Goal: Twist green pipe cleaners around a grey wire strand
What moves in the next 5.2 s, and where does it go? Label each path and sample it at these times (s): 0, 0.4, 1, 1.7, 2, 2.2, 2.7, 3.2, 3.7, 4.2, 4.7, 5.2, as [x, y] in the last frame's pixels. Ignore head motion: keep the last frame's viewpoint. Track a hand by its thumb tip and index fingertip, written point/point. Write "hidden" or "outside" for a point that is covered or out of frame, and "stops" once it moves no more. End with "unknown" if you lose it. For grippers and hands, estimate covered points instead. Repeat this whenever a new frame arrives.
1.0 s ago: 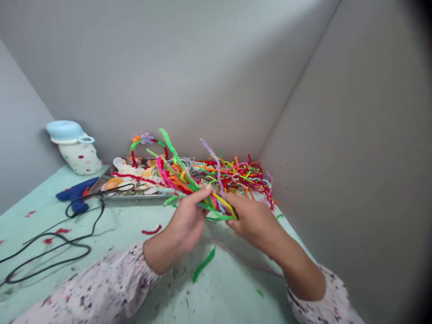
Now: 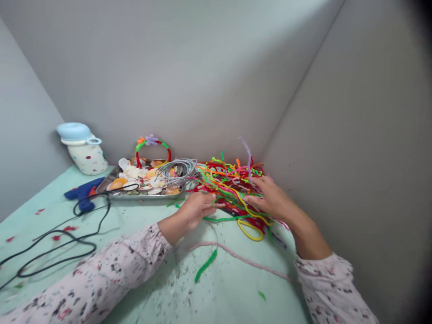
lavender pipe cleaner: [250, 165] [235, 172] [205, 231] [188, 225] [184, 217] [185, 215] [178, 213] [180, 215] [179, 214] [182, 214] [178, 219] [178, 213]
left hand: [220, 197]/[217, 196] [210, 203]/[203, 195] [182, 178]/[186, 178] [168, 169]/[174, 170] [161, 166]/[165, 165] [161, 165]/[166, 164] [151, 158]/[156, 159] [150, 158]/[154, 159] [154, 156]/[155, 156] [157, 160]/[155, 158] [153, 161]/[151, 160] [147, 161]/[144, 161]
right hand: [247, 196]/[247, 180] [244, 197]/[239, 205] [213, 242]/[207, 258] [200, 257]/[193, 283] [202, 255]/[194, 278] [207, 248]/[197, 265] [202, 261]/[198, 279] [205, 257]/[199, 269] [201, 263]/[205, 273] [204, 258]/[209, 272] [200, 266]/[209, 284] [210, 259]/[215, 279]

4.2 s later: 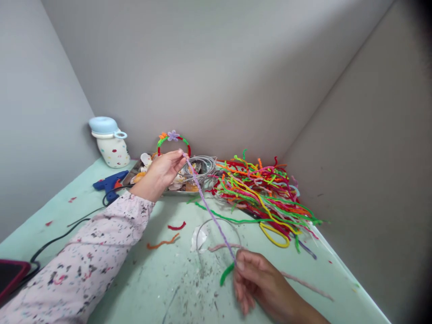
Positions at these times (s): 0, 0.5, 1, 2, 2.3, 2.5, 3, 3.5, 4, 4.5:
lavender pipe cleaner: [209, 210] [205, 215] [205, 209] [204, 197] [202, 202] [201, 198] [214, 188] [233, 187] [239, 200] [257, 183]
left hand: [182, 153]/[180, 151] [178, 154]/[176, 153] [172, 155]/[170, 153] [167, 151]/[165, 148] [167, 149]/[164, 147] [165, 146]/[161, 144] [167, 145]/[163, 145] [176, 153]/[176, 150] [183, 161]/[181, 159] [187, 160]/[188, 158]
right hand: [235, 259]/[240, 276] [233, 268]/[242, 289] [244, 262]/[248, 284] [248, 241]/[246, 257] [239, 253]/[235, 262] [238, 252]/[237, 263] [264, 228]/[262, 232] [291, 220]/[292, 219] [309, 246]/[306, 240] [338, 211]/[342, 213]

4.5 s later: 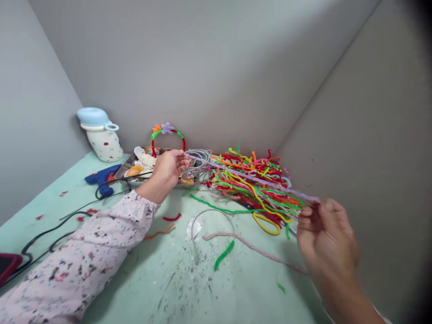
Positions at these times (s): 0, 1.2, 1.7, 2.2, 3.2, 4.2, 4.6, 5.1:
lavender pipe cleaner: [250, 177] [266, 181] [254, 176] [290, 187] [290, 191] [340, 286] [277, 213] [268, 171]
left hand: [182, 154]/[183, 152] [206, 166]/[204, 169] [193, 152]/[191, 154] [219, 174]/[216, 177] [219, 182]/[218, 191] [234, 186]/[228, 195] [252, 186]/[253, 188] [265, 211]/[267, 209]
right hand: [321, 202]/[323, 204] [341, 201]/[348, 201] [320, 198]/[320, 201] [376, 202]/[375, 201] [372, 204]/[375, 203] [414, 198]/[408, 200] [305, 150]/[306, 146] [337, 140]/[354, 135]

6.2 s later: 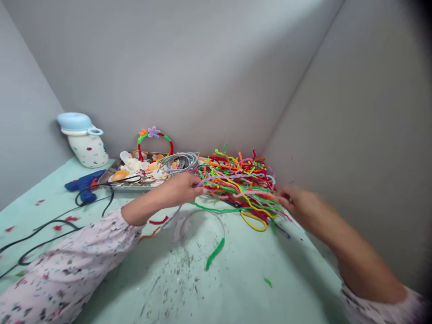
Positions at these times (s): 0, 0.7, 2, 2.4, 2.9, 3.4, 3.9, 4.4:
lavender pipe cleaner: [197, 186] [233, 218] [312, 196] [307, 206] [307, 248] [292, 242] [274, 251] [257, 217]
pale pink pipe cleaner: [273, 196] [261, 181] stops
grey wire hoop with green wrapping: [223, 241] [223, 241] [224, 241] [220, 240] [221, 222] [211, 207] [218, 218] [216, 213]
left hand: [207, 189]/[196, 197] [209, 201]/[203, 208] [223, 226]/[218, 222] [220, 245]/[218, 243] [217, 227]/[219, 225] [209, 209]/[213, 209] [215, 219]/[217, 219] [214, 215]/[218, 213]
right hand: [277, 198]/[279, 204] [247, 197]/[234, 223] [257, 198]/[252, 201] [250, 204]/[248, 204] [239, 214]/[237, 211] [244, 214]/[243, 213] [227, 229]/[224, 227] [226, 218]/[220, 232]

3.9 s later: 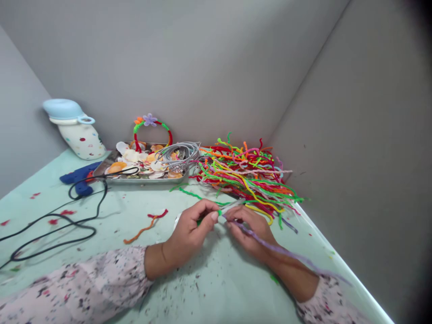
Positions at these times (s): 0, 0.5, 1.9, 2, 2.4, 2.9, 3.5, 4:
lavender pipe cleaner: [287, 253] [266, 213] [239, 220] [240, 217] [261, 211] stops
grey wire hoop with green wrapping: [219, 213] [217, 207] [219, 221] stops
left hand: [216, 214]/[219, 214] [215, 209]/[220, 206] [217, 221]/[223, 223] [217, 222]/[223, 223] [219, 225]/[225, 223] [202, 174]/[203, 171] [212, 194]/[216, 190] [219, 212]/[224, 210]
right hand: [230, 224]/[227, 222] [229, 212]/[223, 227] [247, 216]/[243, 219] [246, 208]/[242, 210] [208, 161]/[208, 163] [223, 157]/[222, 160] [254, 162]/[251, 164] [258, 168]/[252, 165]

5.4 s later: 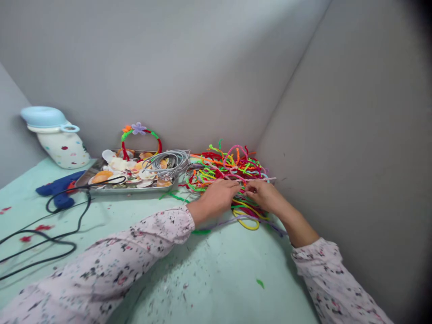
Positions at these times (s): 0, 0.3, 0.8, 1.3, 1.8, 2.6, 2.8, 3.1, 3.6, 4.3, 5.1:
hot pink pipe cleaner: hidden hidden [244, 187] [244, 185] [246, 180] [251, 167] [241, 179] [248, 205] [248, 207] [249, 208] [246, 215]
left hand: [235, 196]/[245, 192] [234, 194]/[238, 195] [232, 194]/[234, 195] [232, 193]/[234, 192] [232, 192]/[233, 192] [234, 203]/[240, 211] [231, 218]/[231, 227] [222, 238]/[219, 247] [222, 249]/[221, 249] [223, 251]/[219, 260] [203, 220]/[198, 236]

